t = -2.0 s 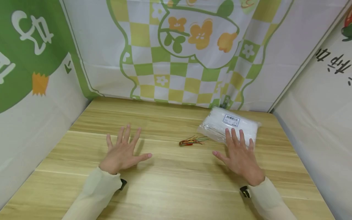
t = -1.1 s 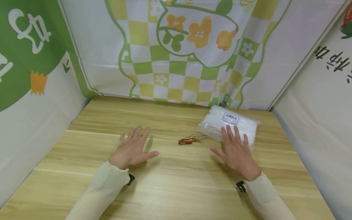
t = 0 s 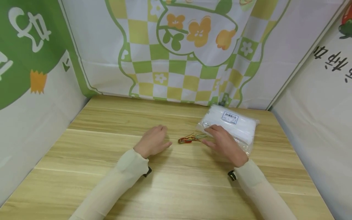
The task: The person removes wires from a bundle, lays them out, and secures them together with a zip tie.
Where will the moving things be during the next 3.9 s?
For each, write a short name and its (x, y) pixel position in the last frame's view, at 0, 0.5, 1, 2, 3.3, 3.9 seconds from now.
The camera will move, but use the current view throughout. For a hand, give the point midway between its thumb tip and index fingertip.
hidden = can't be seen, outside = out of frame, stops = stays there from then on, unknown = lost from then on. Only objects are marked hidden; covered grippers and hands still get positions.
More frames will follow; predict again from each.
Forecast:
bundle of colored wires: (189, 139) (189, 139) (191, 138) (191, 137) (188, 139) (180, 140)
left hand: (164, 136) (176, 139) (183, 141) (180, 138) (178, 142) (171, 144)
right hand: (198, 135) (194, 136) (192, 136) (191, 137) (185, 139) (187, 138)

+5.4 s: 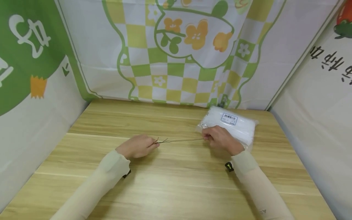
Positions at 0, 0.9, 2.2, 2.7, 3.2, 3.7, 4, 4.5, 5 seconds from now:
bundle of colored wires: (157, 142) (150, 142) (141, 139) (135, 139) (135, 137) (139, 138) (143, 137) (149, 139) (156, 141)
black wire: (183, 141) (180, 140) (174, 139) (176, 134) (171, 141) (170, 138) stops
left hand: (151, 147) (144, 148) (134, 144) (129, 142) (129, 141) (133, 141) (136, 141) (142, 142) (149, 144)
right hand: (204, 137) (210, 137) (205, 139) (206, 140) (202, 141) (200, 142) (199, 140) (197, 140) (193, 140)

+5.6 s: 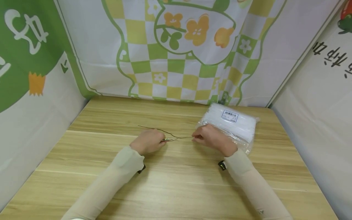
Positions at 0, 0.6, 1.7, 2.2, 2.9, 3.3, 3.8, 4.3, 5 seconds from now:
bundle of colored wires: (166, 141) (173, 142) (176, 142) (170, 140) (164, 140) (165, 140) (154, 140) (146, 140) (142, 137)
left hand: (159, 143) (165, 144) (167, 144) (163, 144) (157, 145) (157, 145) (149, 145) (142, 145) (136, 143)
right hand: (188, 139) (182, 141) (177, 142) (185, 139) (175, 143) (182, 139) (194, 136) (202, 135) (202, 137)

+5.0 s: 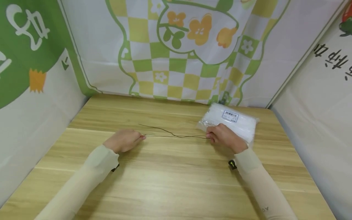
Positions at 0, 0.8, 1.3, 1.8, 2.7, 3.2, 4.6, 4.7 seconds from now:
bundle of colored wires: (142, 136) (138, 133) (137, 133) (135, 132) (135, 132) (142, 133) (167, 139) (168, 139)
left hand: (136, 141) (132, 139) (131, 139) (130, 138) (128, 137) (136, 137) (159, 142) (160, 142)
right hand: (203, 137) (202, 136) (203, 136) (202, 136) (201, 138) (200, 137) (185, 139) (184, 139)

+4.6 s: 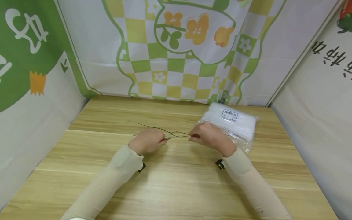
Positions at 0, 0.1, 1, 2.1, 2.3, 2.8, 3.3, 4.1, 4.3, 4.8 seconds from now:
bundle of colored wires: (166, 139) (167, 139) (176, 143) (158, 138) (153, 137) (151, 138) (152, 144) (142, 144) (145, 143) (147, 141)
left hand: (159, 142) (159, 142) (167, 146) (154, 144) (150, 143) (147, 144) (150, 149) (136, 149) (138, 148) (142, 145)
right hand: (184, 139) (183, 139) (177, 142) (198, 137) (201, 136) (205, 137) (208, 136) (215, 137) (213, 138) (211, 140)

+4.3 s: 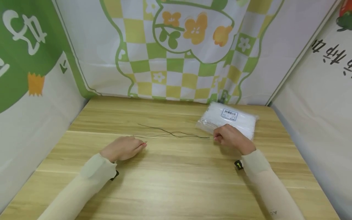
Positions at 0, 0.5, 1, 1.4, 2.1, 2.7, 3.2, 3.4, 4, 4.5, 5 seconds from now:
bundle of colored wires: (144, 143) (147, 141) (149, 138) (149, 138) (151, 137) (154, 138) (142, 137) (140, 135) stops
left hand: (138, 148) (142, 145) (145, 141) (144, 141) (147, 139) (149, 139) (139, 139) (135, 137) (132, 136) (132, 138) (134, 139)
right hand: (213, 138) (211, 140) (211, 141) (210, 138) (208, 140) (211, 140) (214, 138) (215, 137) (212, 138) (208, 138) (203, 136)

